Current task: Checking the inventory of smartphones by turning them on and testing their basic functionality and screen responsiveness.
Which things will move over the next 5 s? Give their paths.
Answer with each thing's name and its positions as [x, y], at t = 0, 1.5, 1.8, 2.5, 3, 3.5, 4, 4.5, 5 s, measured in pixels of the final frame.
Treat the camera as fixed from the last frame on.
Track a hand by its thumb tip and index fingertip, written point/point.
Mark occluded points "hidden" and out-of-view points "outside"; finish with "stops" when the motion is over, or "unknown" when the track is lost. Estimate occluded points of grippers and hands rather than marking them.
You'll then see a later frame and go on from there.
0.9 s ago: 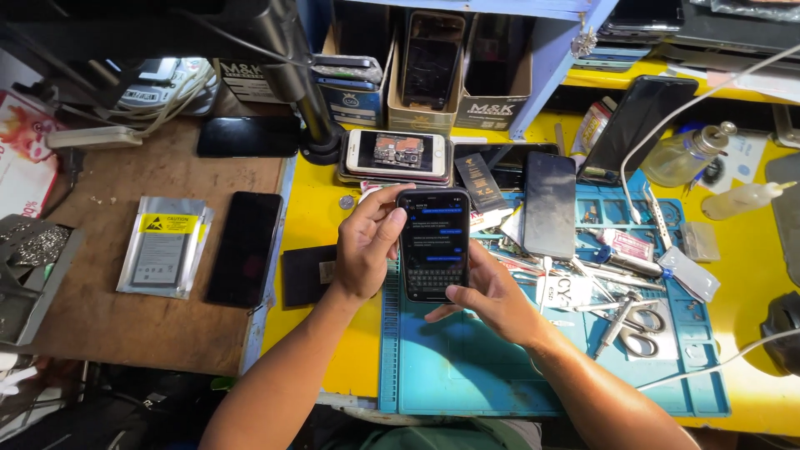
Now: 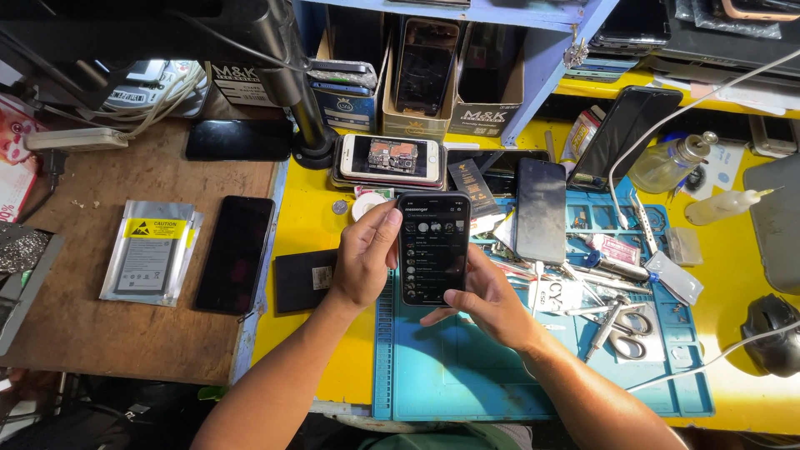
black smartphone with lit screen in dark case: [434, 249] [457, 235] stops
left hand: [394, 214]/[416, 203] [419, 232]/[440, 224] [418, 232]/[439, 221] [417, 235]/[438, 224] [418, 236]/[439, 226] [422, 236]/[441, 230] [421, 237]/[440, 230] [420, 234]/[438, 223] [424, 240]/[440, 216]
right hand: [442, 295]/[431, 249] [468, 265]/[450, 237] [471, 257]/[451, 235] [472, 255]/[450, 239] [463, 263]/[449, 238] [462, 264]/[450, 238] [464, 260]/[451, 239] [473, 258]/[451, 232] [458, 288]/[458, 221]

